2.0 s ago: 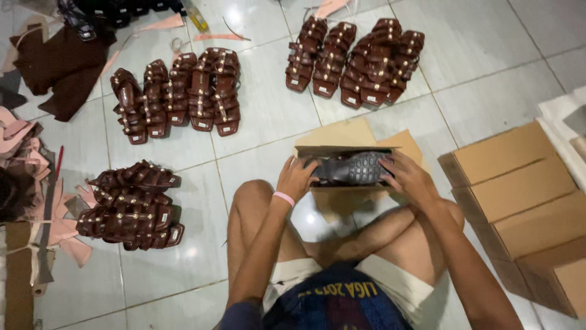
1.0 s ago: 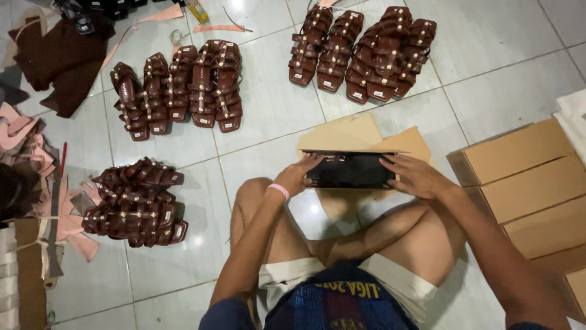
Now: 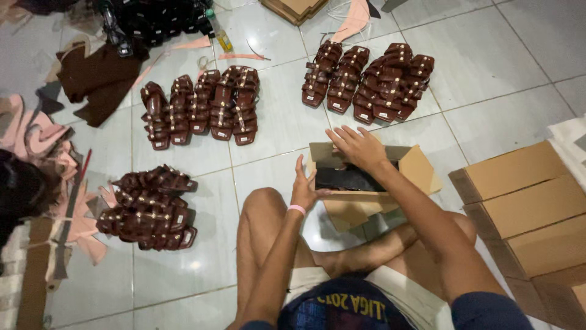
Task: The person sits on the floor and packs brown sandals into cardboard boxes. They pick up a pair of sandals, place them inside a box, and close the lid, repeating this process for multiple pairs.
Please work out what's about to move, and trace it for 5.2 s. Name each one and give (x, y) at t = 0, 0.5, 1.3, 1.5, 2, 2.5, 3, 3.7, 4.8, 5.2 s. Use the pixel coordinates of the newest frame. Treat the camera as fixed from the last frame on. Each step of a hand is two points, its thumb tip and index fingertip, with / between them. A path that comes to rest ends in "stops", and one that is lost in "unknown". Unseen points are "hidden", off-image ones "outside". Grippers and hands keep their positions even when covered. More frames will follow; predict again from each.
cardboard shoe box: (355, 176) (354, 178) (352, 180) (350, 180) (364, 164) (579, 235) (551, 243) stops
cardboard shoe box: hidden hidden hidden hidden hidden hidden hidden (371, 186) (376, 192) (361, 178)
left hand: (331, 191)/(299, 153) (331, 195)/(335, 179) (329, 193)/(339, 186) (329, 195)/(337, 187) (340, 194)/(338, 181) (358, 213)/(363, 201) (333, 223)/(365, 211) (333, 188)/(339, 174) (347, 193)/(341, 182) (304, 175)/(298, 170)
right hand: (331, 147)/(324, 125) (370, 200)/(355, 183) (379, 205)/(364, 188) (379, 200)/(363, 188) (377, 182)/(379, 142) (558, 216)/outside (533, 236)/(564, 233) (371, 190)/(386, 178) (391, 195)/(402, 175) (394, 201)/(403, 196)

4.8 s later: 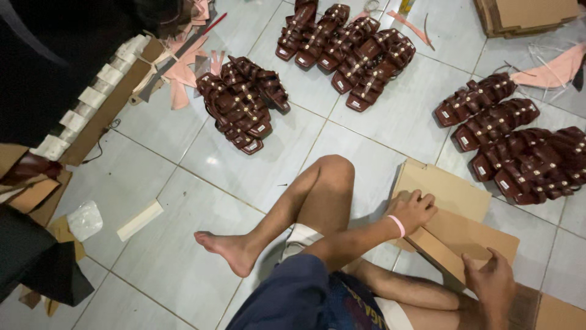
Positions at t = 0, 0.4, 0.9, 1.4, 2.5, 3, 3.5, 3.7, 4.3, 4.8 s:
cardboard shoe box: (449, 243) (449, 222) (445, 231) (466, 218) stops
brown sandal with black sole: (236, 112) (236, 112) (239, 121) (274, 37) (408, 200) (399, 169) (403, 173) (406, 175) (432, 189) (431, 188)
brown sandal with black sole: (233, 128) (233, 128) (236, 139) (267, 96) (452, 241) (440, 219) (434, 221) (440, 218) (452, 226) (452, 227)
left hand: (425, 224)/(429, 211) (404, 180)/(402, 171) (256, 124)/(253, 127) (267, 133)/(261, 119) (384, 185)/(416, 175) (397, 149)/(433, 139) (398, 153)/(442, 136) (401, 163)/(444, 141) (416, 169)/(454, 165) (411, 174)/(444, 171)
right hand: (464, 257)/(490, 249) (464, 265)/(479, 269) (466, 258)/(492, 260) unknown

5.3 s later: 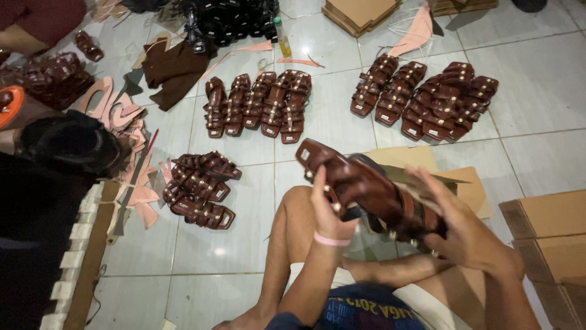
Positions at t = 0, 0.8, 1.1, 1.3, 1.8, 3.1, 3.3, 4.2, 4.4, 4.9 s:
cardboard shoe box: (412, 183) (412, 183) (412, 183) (412, 183) (412, 183) (412, 183) (412, 183) (408, 190) (405, 191) (403, 192)
brown sandal with black sole: (343, 179) (352, 161) (331, 159) (331, 160) (331, 166) (408, 194) (405, 192) hidden hidden hidden
brown sandal with black sole: (398, 209) (407, 217) (394, 210) (394, 212) (386, 208) (501, 296) (452, 262) (412, 191) (409, 192) (404, 191)
left hand: (321, 171)/(344, 162) (330, 162)/(344, 146) (315, 165)/(327, 147) (315, 169)/(324, 150) (313, 176)/(324, 151) (376, 199)/(383, 180) (390, 223)/(403, 218) (370, 197)/(377, 181) (369, 192)/(376, 182) (359, 196)/(368, 179)
right hand: (412, 241)/(408, 180) (445, 208)/(405, 206) (429, 271)/(449, 234) (421, 276)/(419, 251) (387, 250)/(385, 222) (558, 322)/(536, 298) (496, 290)/(485, 264) (447, 213)/(442, 196) (443, 212)/(437, 197) (446, 218)/(440, 195)

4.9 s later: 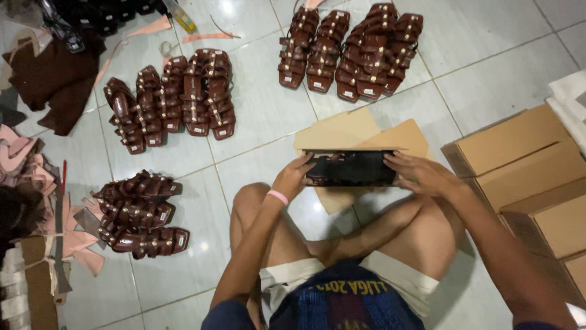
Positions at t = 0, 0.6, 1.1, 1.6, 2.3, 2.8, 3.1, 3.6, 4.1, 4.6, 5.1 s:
cardboard shoe box: (350, 168) (352, 166) (344, 169) (340, 169) (344, 164) (350, 170) (430, 138) outside outside (539, 181) (539, 181)
brown sandal with black sole: (350, 169) (352, 166) (333, 170) hidden hidden hidden hidden hidden hidden hidden hidden
left hand: (307, 182)/(312, 163) (322, 186)/(316, 150) (322, 182)/(293, 146) (314, 179)/(288, 152) (326, 190)/(332, 180) (327, 187)/(332, 181) (312, 185)/(311, 176) (336, 204)/(352, 187) (341, 199)/(359, 191) (320, 191)/(296, 162) (324, 180)/(327, 170)
right hand: (395, 183)/(385, 161) (381, 180)/(383, 155) (335, 157)/(332, 132) (351, 182)/(332, 165) (371, 192)/(353, 177) (356, 189)/(343, 156) (406, 154)/(423, 117) (484, 166)/(522, 151) (484, 170)/(506, 147) (375, 185)/(381, 181) (361, 174)/(365, 168)

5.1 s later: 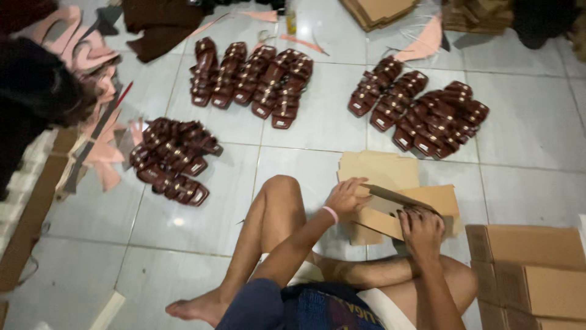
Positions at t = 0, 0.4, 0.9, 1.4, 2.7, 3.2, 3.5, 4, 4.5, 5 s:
cardboard shoe box: (396, 211) (387, 222) (386, 223) (375, 203) (425, 203) stops
brown sandal with black sole: (172, 185) (172, 185) (172, 185) (172, 185) hidden (235, 202) (380, 249) (364, 254) (357, 230) (367, 224)
brown sandal with black sole: hidden hidden hidden hidden hidden (269, 152) (430, 253) (410, 265) (448, 261) (483, 278)
left hand: (363, 206)/(370, 199) (365, 212)/(371, 191) (365, 209)/(364, 199) (304, 170)/(299, 164) (242, 189)/(233, 180) (255, 230)/(249, 210) (349, 248)/(368, 235) (337, 239)/(348, 234) (337, 223)/(350, 220) (347, 229)/(366, 229)
right hand: (404, 216)/(410, 212) (411, 237)/(413, 232) (408, 225)/(427, 212) (404, 234)/(417, 216) (401, 206)/(412, 187) (389, 245)/(412, 214) (439, 257)/(456, 237) (443, 285)/(438, 271) (503, 294)/(496, 278) (548, 312)/(550, 305)

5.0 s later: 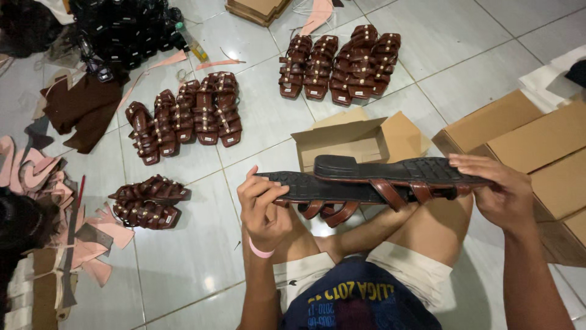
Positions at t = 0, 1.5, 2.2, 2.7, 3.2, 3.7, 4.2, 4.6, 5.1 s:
brown sandal with black sole: (320, 191) (317, 172) (319, 169) (319, 172) (363, 210) (344, 161) (342, 161) (336, 165) (336, 165)
brown sandal with black sole: (398, 176) (381, 189) (387, 190) (386, 191) (437, 221) (459, 210) (395, 184) (349, 145) (344, 150)
left hand: (278, 199)/(284, 189) (290, 176)/(295, 162) (281, 182)/(292, 159) (292, 184)/(304, 160) (320, 202)/(322, 191) (315, 169)/(315, 157) (315, 164)/(313, 155) (318, 165)/(320, 145) (312, 169)/(318, 152)
right hand: (470, 176)/(463, 169) (461, 194)/(425, 176) (415, 205)/(410, 207) (426, 202)/(433, 183) (478, 217)/(465, 209) (512, 222)/(499, 206) (432, 187)/(422, 175) (395, 150)/(378, 144) (376, 151)/(370, 137)

